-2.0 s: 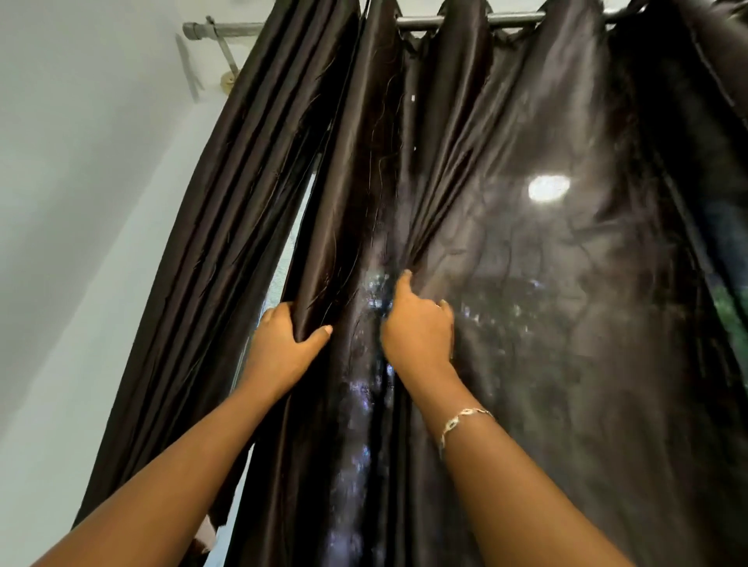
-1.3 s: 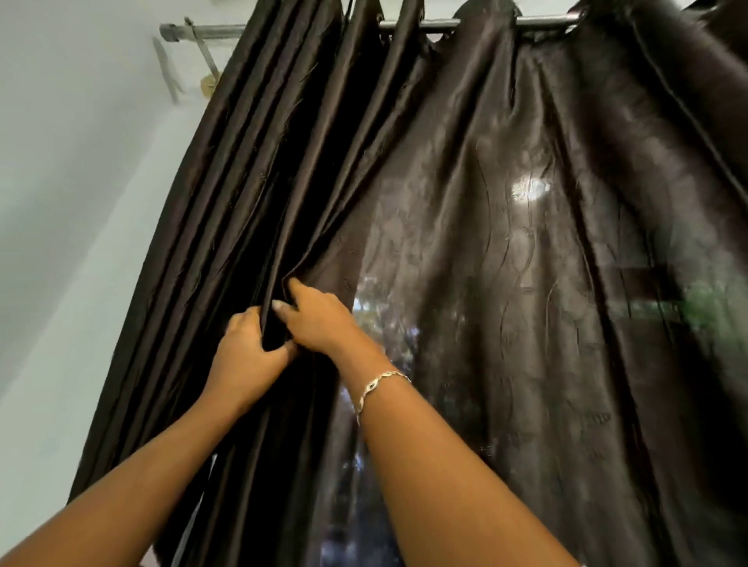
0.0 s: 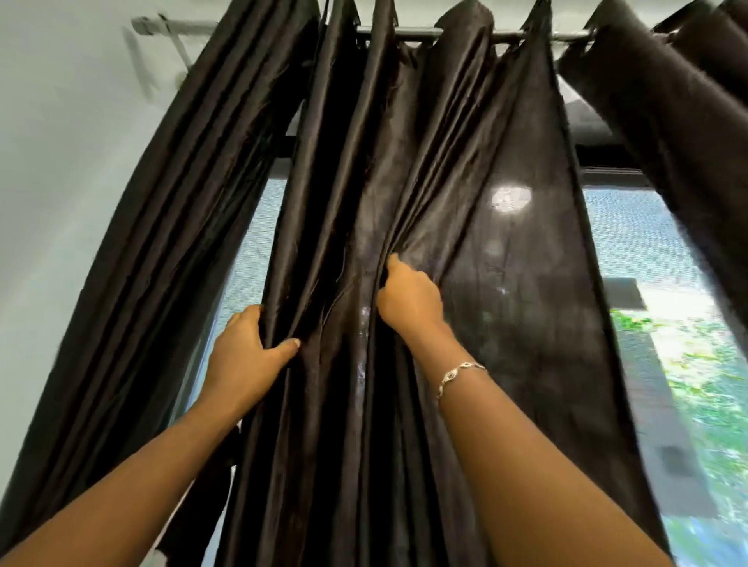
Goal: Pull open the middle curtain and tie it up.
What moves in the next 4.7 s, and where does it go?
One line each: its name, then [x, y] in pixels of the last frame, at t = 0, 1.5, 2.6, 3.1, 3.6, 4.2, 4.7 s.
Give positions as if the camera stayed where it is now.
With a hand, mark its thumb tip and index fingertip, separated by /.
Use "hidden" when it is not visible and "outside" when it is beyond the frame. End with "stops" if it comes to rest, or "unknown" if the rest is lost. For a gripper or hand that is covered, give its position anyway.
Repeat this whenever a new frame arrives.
dark brown curtain panel: [427, 316] [362, 389] [230, 349] [302, 393] [291, 498] [323, 509] [292, 523]
left hand: [294, 336]/[278, 311] [292, 327]/[272, 310] [207, 325]/[210, 315] [285, 427]/[263, 354] outside/[280, 545] outside outside/[260, 566]
right hand: [386, 286]/[391, 262] [449, 304]/[429, 291] [258, 315]/[260, 288] [375, 420]/[366, 394] [384, 522]/[391, 560] [396, 522]/[385, 547] [372, 527]/[364, 551]

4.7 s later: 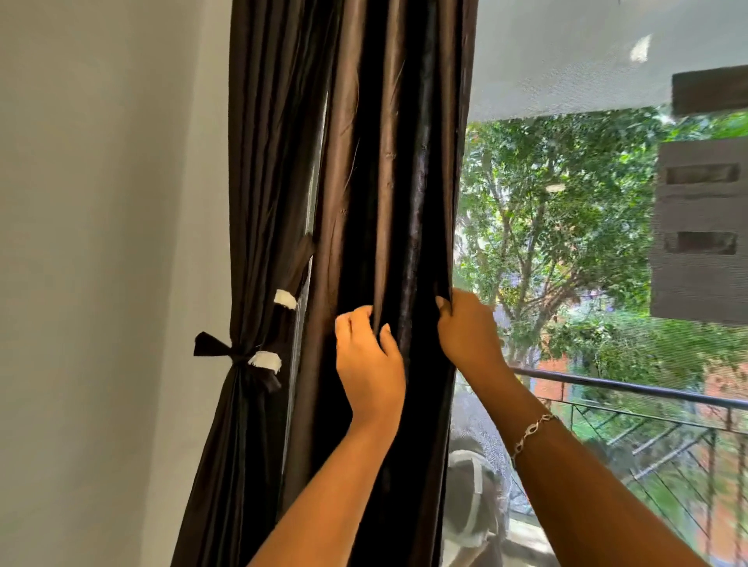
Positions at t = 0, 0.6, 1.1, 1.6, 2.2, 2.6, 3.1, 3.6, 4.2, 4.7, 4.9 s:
dark brown curtain panel: [386, 286] [381, 309] [384, 307] [377, 297] [388, 295] [388, 270] [392, 252] [384, 245] [371, 247] [359, 234] [354, 245]
brown fabric tieback with white tips: [290, 286] [290, 286] [290, 286] [290, 286] [316, 260] [349, 257] [347, 243] [313, 225] [278, 223] [303, 226] [302, 228]
left hand: [381, 323]/[369, 306] [368, 327]/[337, 300] [371, 347]/[368, 328] [396, 346]/[384, 318] [342, 288]/[343, 263] [385, 283]/[384, 257] [411, 235]/[391, 246] [365, 235]/[370, 244] [330, 233]/[327, 241] [376, 232]/[377, 247] [354, 253]/[357, 241]
right hand: [441, 293]/[436, 309] [427, 299]/[422, 303] [419, 295]/[414, 302] [412, 299]/[409, 303] [421, 311]/[417, 312] [378, 310]/[382, 305] [381, 313]/[384, 314] [425, 227]/[424, 239] [380, 260]/[381, 250] [354, 270]/[368, 233] [353, 293]/[344, 266]

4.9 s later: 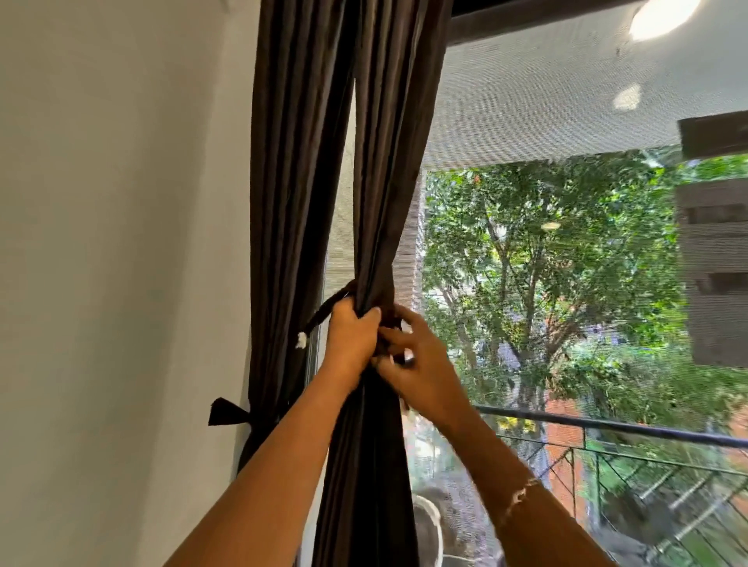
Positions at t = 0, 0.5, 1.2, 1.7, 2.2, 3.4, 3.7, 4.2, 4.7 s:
dark brown curtain panel: [376, 298] [373, 305] [390, 295] [383, 307] [390, 313] [415, 323] [422, 329] [401, 340] [401, 341]
brown fabric tieback with white tips: [345, 296] [407, 309] [391, 269] [381, 290] [387, 293] [419, 279] [430, 292] [413, 316] [401, 325]
left hand: [377, 307]/[380, 293] [375, 308]/[377, 295] [395, 321]/[372, 270] [320, 249]/[354, 255] [379, 285]/[392, 280] [404, 303]/[408, 282] [426, 306]/[416, 304] [415, 300]/[407, 323] [407, 298]/[407, 320]
right hand: [379, 351]/[368, 322] [425, 313]/[426, 324] [406, 334]/[392, 263] [401, 311]/[384, 295] [412, 314]/[394, 288] [409, 252]/[417, 283] [421, 259]/[427, 286] [412, 331]/[410, 333] [417, 324]/[422, 331]

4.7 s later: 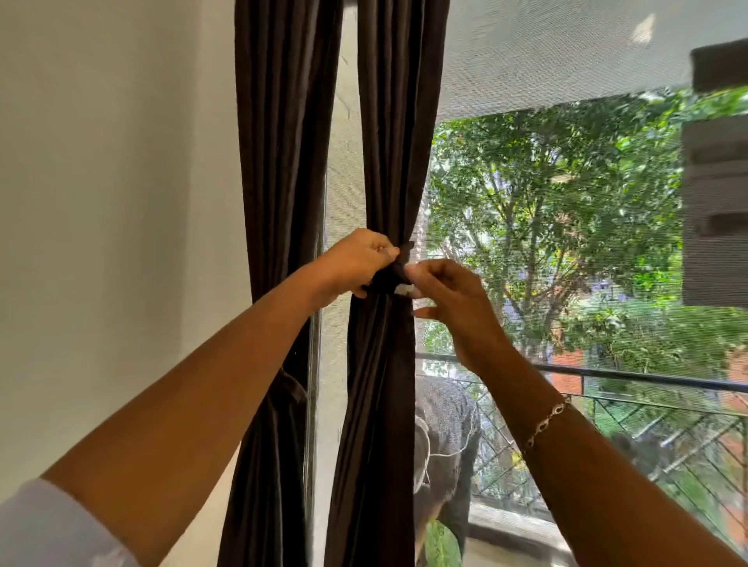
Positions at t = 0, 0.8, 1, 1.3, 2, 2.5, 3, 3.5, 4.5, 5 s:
dark brown curtain panel: [392, 286] [408, 278] [412, 284] [412, 284] [417, 175] [423, 139] [589, 122] [665, 123] [621, 421] [621, 421]
brown fabric tieback with white tips: [392, 271] [405, 240] outside stops
left hand: [398, 246]/[397, 267] [353, 214]/[359, 222] [421, 340]/[422, 339] [407, 360]/[395, 376] [438, 126]/[382, 76] [423, 99]/[435, 98] [653, 20]/outside outside outside/[744, 436] outside
right hand: [406, 270]/[411, 276] [468, 254]/[457, 263] [417, 286]/[402, 305] [397, 343]/[394, 356] [389, 52]/[425, 38] [410, 62]/[419, 59] outside outside outside outside

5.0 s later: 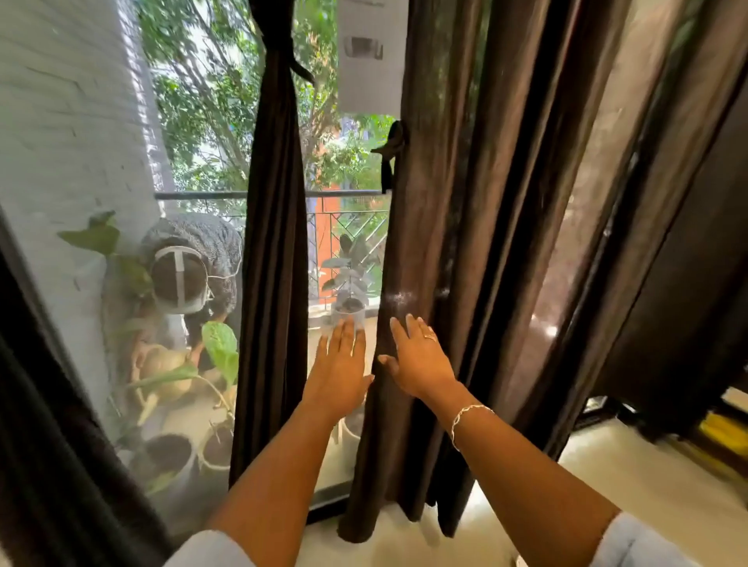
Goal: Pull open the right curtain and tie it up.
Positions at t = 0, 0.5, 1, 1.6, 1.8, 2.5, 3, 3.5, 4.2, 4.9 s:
dark brown curtain panel: [473, 246] [473, 246] [473, 246] [473, 246] [473, 246] outside outside outside outside outside
left hand: [374, 369]/[360, 320] [492, 356]/[478, 311] [494, 263]/[490, 218] [498, 12]/outside outside outside outside outside outside outside
right hand: [380, 352]/[394, 313] [518, 353]/[526, 319] [510, 251]/[518, 219] [512, 2]/outside outside outside outside outside outside outside

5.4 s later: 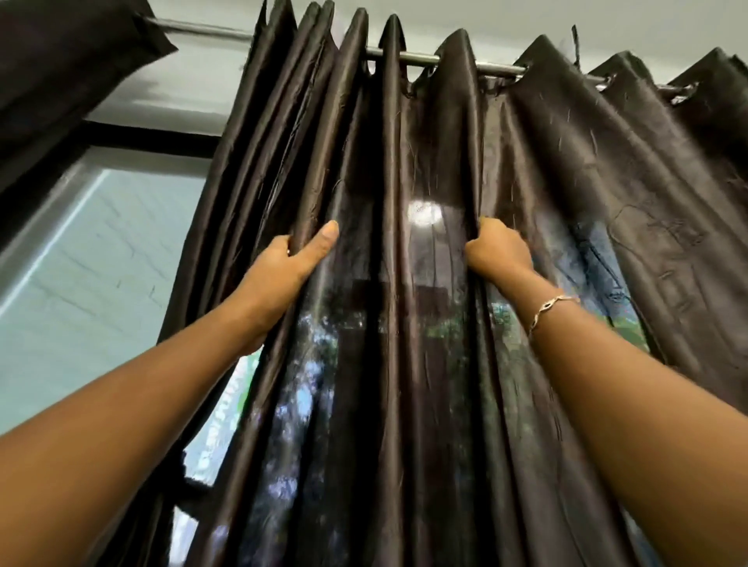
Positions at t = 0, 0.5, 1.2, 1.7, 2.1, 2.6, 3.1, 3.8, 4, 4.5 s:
dark brown curtain panel: [403, 321] [390, 299] [430, 333] [377, 322] [260, 318] [355, 388] outside outside outside outside
left hand: [336, 229]/[331, 250] [281, 203]/[324, 234] [352, 257]/[347, 277] [323, 289]/[298, 268] [253, 282]/[259, 263] [313, 409]/[312, 375] outside outside outside outside
right hand: [479, 246]/[478, 240] [287, 191]/[286, 197] [520, 232]/[560, 216] [420, 197]/[427, 199] [268, 154]/[282, 162] [363, 297]/[391, 268] outside/[392, 533] outside outside outside

